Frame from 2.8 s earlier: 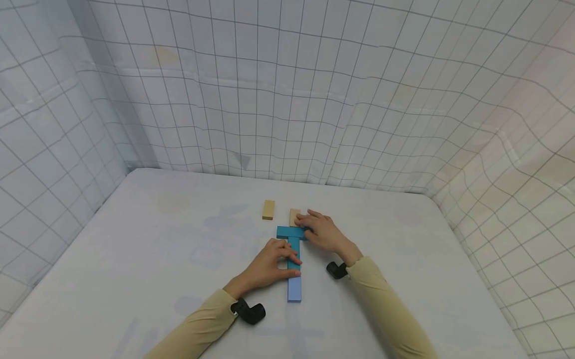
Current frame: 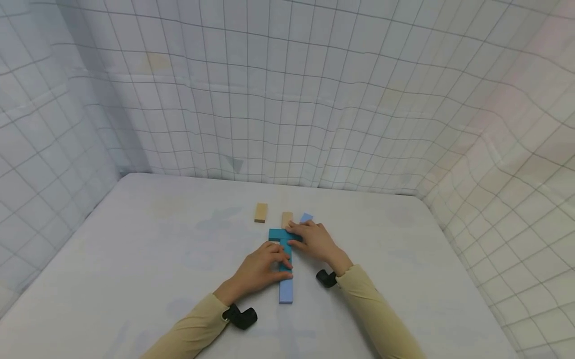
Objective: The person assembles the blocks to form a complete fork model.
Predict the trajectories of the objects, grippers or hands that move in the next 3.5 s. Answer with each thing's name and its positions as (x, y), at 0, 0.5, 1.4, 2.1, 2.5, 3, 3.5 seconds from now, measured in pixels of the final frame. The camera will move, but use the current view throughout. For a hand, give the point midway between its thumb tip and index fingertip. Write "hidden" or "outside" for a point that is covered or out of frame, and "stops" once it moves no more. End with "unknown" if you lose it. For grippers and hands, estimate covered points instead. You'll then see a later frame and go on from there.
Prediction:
left hand: (283, 273) (284, 273) (260, 222) (259, 224) (262, 227) (265, 230) (265, 230)

